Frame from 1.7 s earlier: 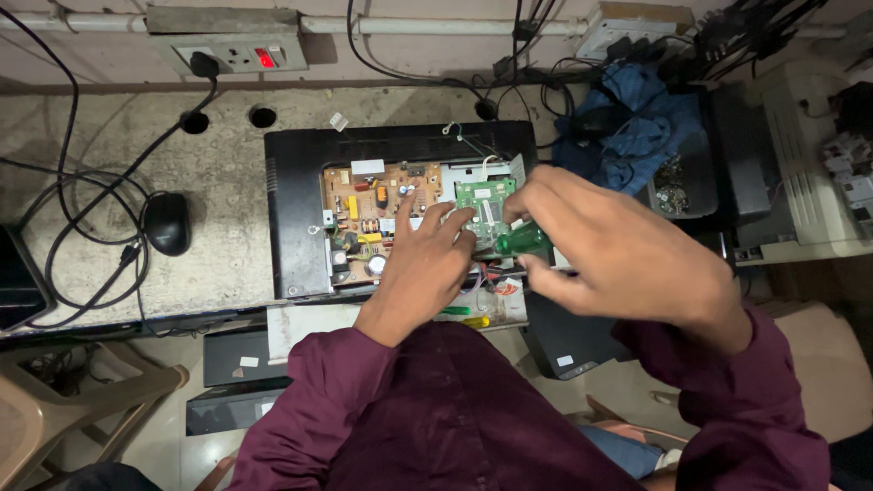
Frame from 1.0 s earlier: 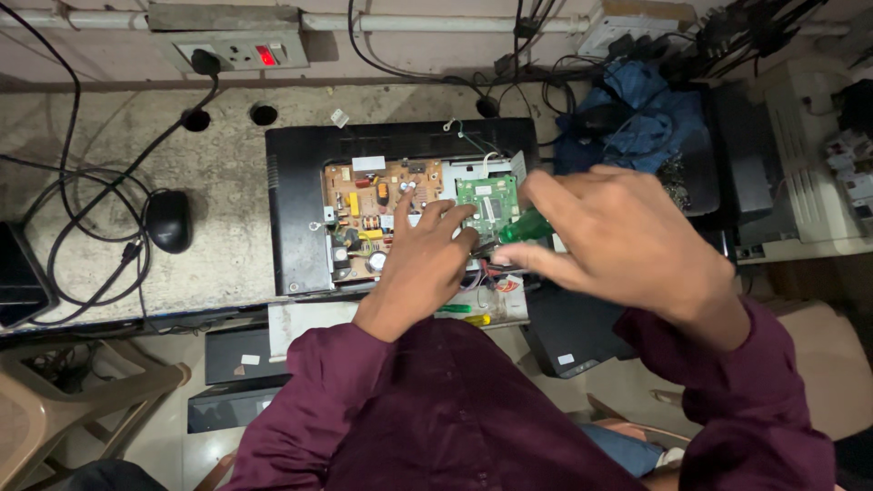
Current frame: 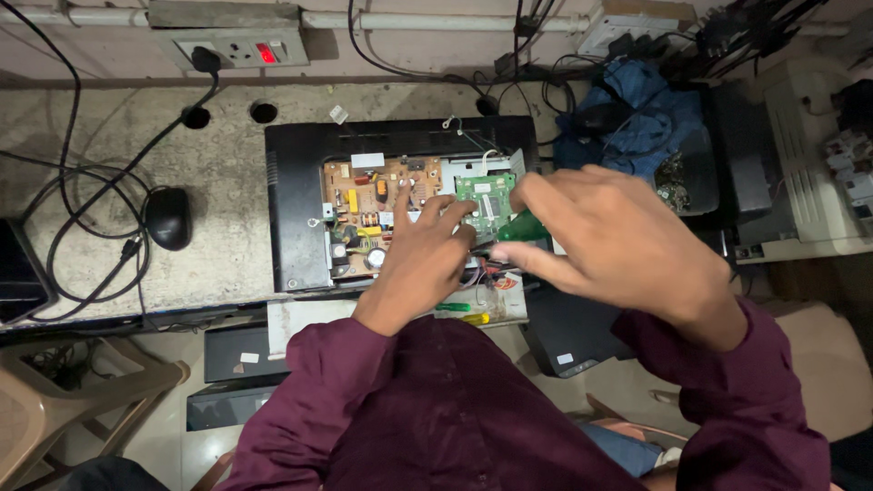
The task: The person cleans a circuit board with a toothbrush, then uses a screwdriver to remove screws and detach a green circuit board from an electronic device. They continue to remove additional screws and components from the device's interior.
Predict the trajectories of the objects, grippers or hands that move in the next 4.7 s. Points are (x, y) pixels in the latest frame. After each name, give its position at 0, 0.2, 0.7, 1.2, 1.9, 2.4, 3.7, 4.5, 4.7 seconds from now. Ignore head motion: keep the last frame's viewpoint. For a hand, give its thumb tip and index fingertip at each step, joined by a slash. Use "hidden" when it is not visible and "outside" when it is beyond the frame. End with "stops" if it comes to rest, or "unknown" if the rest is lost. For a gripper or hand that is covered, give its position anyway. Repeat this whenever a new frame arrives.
large green-handled screwdriver: (516, 230) (513, 230) (512, 233) (510, 224) (514, 221) (520, 228) (670, 222) (664, 238) (625, 199)
left hand: (457, 258)/(467, 241) (453, 256)/(469, 239) (453, 254)/(468, 237) (460, 253)/(467, 235) (462, 252)/(467, 237) (461, 249)/(465, 236) (259, 264)/(258, 259) (266, 246)/(271, 235) (268, 245)/(273, 235)
right hand: (508, 247)/(530, 206) (512, 242)/(520, 204) (516, 259)/(520, 206) (518, 241)/(517, 197) (518, 237)/(523, 195) (525, 248)/(525, 207) (730, 227)/(738, 224) (707, 244)/(740, 233) (657, 198)/(691, 182)

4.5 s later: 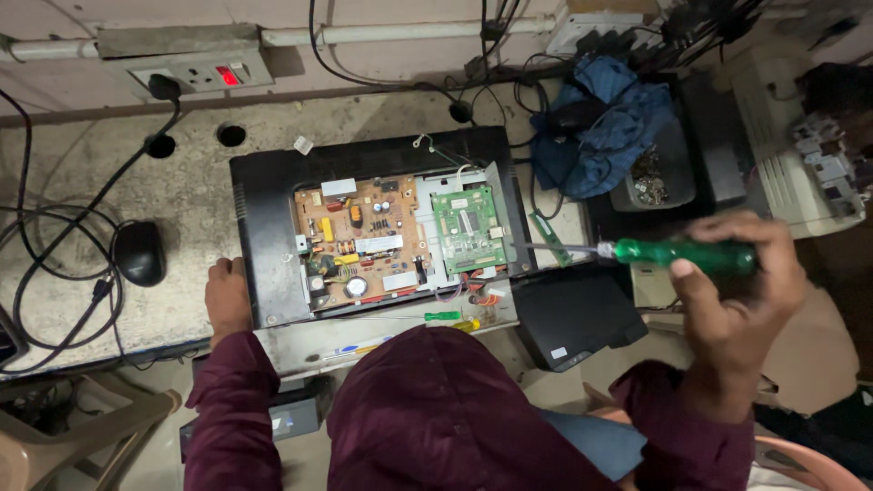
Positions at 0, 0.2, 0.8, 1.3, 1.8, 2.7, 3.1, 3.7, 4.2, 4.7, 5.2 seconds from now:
large green-handled screwdriver: (636, 252) (594, 218) (505, 174) (497, 174) (484, 169) (452, 152) (447, 145) (454, 129) (443, 149) (456, 130) (449, 136)
left hand: (240, 274)/(244, 262) (242, 273)/(246, 262) (240, 274)/(245, 260) (239, 274)/(243, 262) (240, 273)/(243, 263) (241, 273)/(241, 260) (176, 211)/(166, 209) (452, 167)/(458, 155) (458, 168)/(436, 141) (459, 170)/(454, 151) (454, 164)/(438, 147)
right hand: (677, 258)/(708, 245) (625, 216)/(656, 199) (523, 173)/(541, 142) (513, 172)/(528, 142) (489, 167)/(507, 141) (441, 153)/(448, 108) (429, 145)/(453, 106) (432, 143)/(459, 114) (449, 164)/(435, 139) (439, 150)/(470, 110) (442, 160)/(450, 108)

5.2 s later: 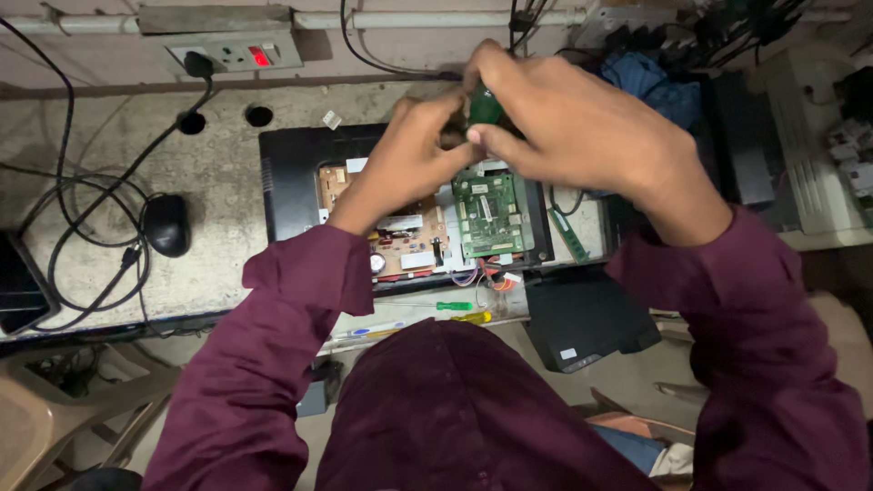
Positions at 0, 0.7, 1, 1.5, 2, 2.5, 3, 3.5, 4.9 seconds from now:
left hand: (484, 144)/(469, 126) (486, 154)/(464, 117) (486, 155)/(480, 126) (488, 161)/(482, 131) (493, 161)/(488, 110) (491, 162)/(482, 102) (488, 162)/(484, 118) (493, 165)/(482, 122) (470, 176)/(472, 140)
right hand: (474, 136)/(485, 82) (468, 125)/(497, 77) (486, 137)/(481, 87) (479, 143)/(493, 104) (473, 133)/(501, 93) (469, 142)/(500, 92) (478, 141)/(501, 93) (476, 145)/(501, 102) (468, 156)/(492, 94)

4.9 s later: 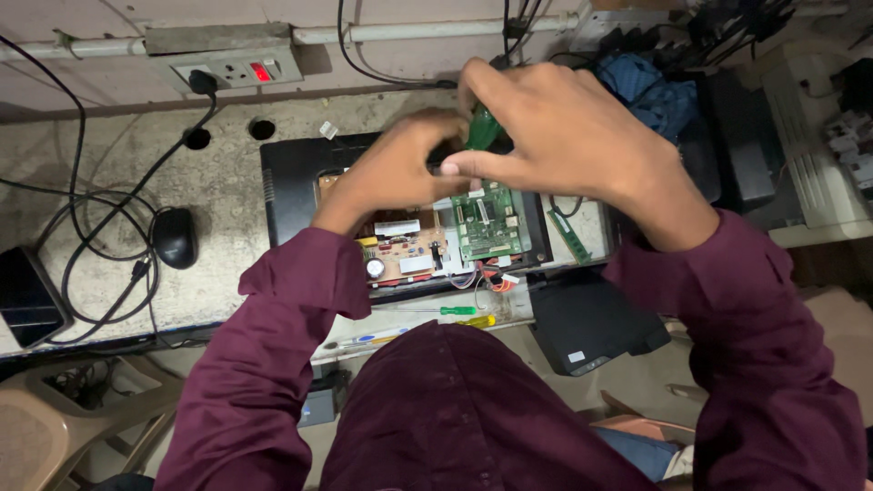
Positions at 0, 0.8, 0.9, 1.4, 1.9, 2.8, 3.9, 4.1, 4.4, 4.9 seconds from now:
large green-handled screwdriver: (480, 134) (478, 140) (480, 139) (487, 129) (493, 131) (611, 130) (546, 159) stops
left hand: (466, 181)/(468, 147) (446, 190)/(455, 179) (447, 189)/(455, 179) (446, 185)/(454, 179) (443, 186)/(458, 170) (447, 183)/(443, 169) (256, 311)/(254, 307) (254, 287)/(255, 288) (269, 259)/(266, 248) (269, 254)/(273, 249)
right hand: (462, 161)/(484, 101) (486, 145)/(488, 96) (486, 142)/(490, 95) (477, 145)/(490, 91) (482, 137)/(509, 99) (666, 96)/(691, 77) (592, 180)/(587, 180) stops

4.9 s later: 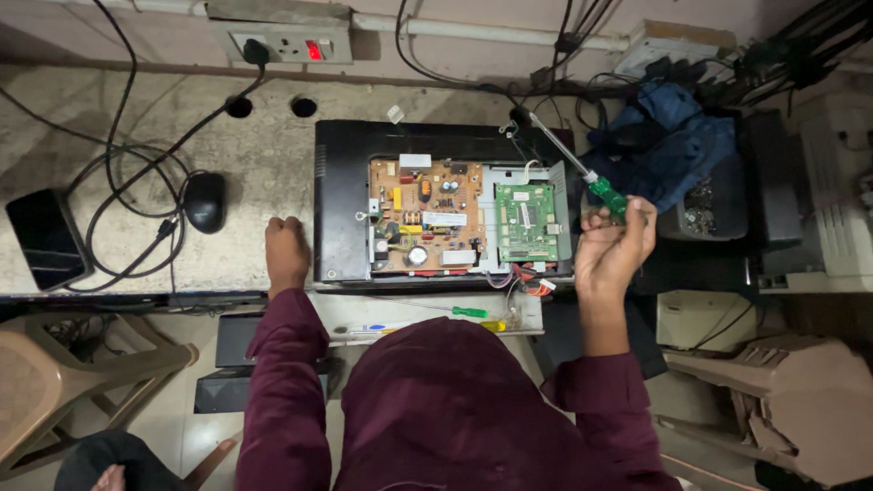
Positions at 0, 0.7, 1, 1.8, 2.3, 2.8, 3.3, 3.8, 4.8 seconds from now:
large green-handled screwdriver: (592, 179) (654, 260) (640, 251) (636, 254) (636, 261) (634, 260) (635, 260) (620, 248) (601, 255)
left hand: (297, 232)/(300, 227) (295, 231)/(299, 226) (291, 234)/(295, 227) (335, 319)/(337, 312) (325, 319)/(324, 310) (325, 320)/(326, 304) (328, 320)/(326, 305) (329, 315)/(325, 307) (331, 312)/(326, 305)
right hand: (637, 201)/(632, 204) (696, 255)/(724, 236) (655, 255)/(681, 231) (656, 261)/(688, 237) (654, 266)/(678, 244) (647, 263)/(672, 240) (647, 262)/(672, 242) (631, 250)/(665, 231) (684, 228)/(663, 259)

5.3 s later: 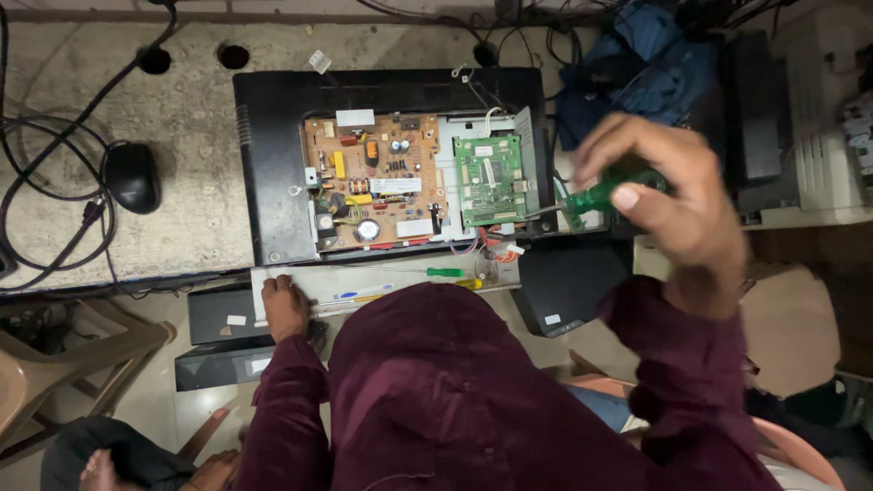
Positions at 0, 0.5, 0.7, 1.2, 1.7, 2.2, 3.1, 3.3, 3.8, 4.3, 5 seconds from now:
large green-handled screwdriver: (587, 200) (585, 198) (586, 194) (589, 197) (582, 195) (588, 202) (607, 197) (611, 197) (606, 190) stops
left hand: (295, 281)/(289, 273) (295, 280)/(289, 272) (295, 281)/(290, 273) (294, 281)/(288, 273) (294, 279)/(288, 270) (277, 280)/(267, 269) (592, 214)/(605, 189) (591, 218)/(595, 181) (603, 219)/(609, 188) (594, 222)/(596, 176) (595, 220)/(600, 164)
right hand: (616, 187)/(598, 183) (599, 178)/(642, 157) (586, 179)/(637, 145) (602, 217)/(626, 168) (591, 200)/(638, 175) (587, 230)/(625, 168) (616, 225)/(627, 177) (593, 227)/(650, 179) (607, 208)/(626, 158) (588, 212)/(635, 178) (598, 203)/(627, 170)

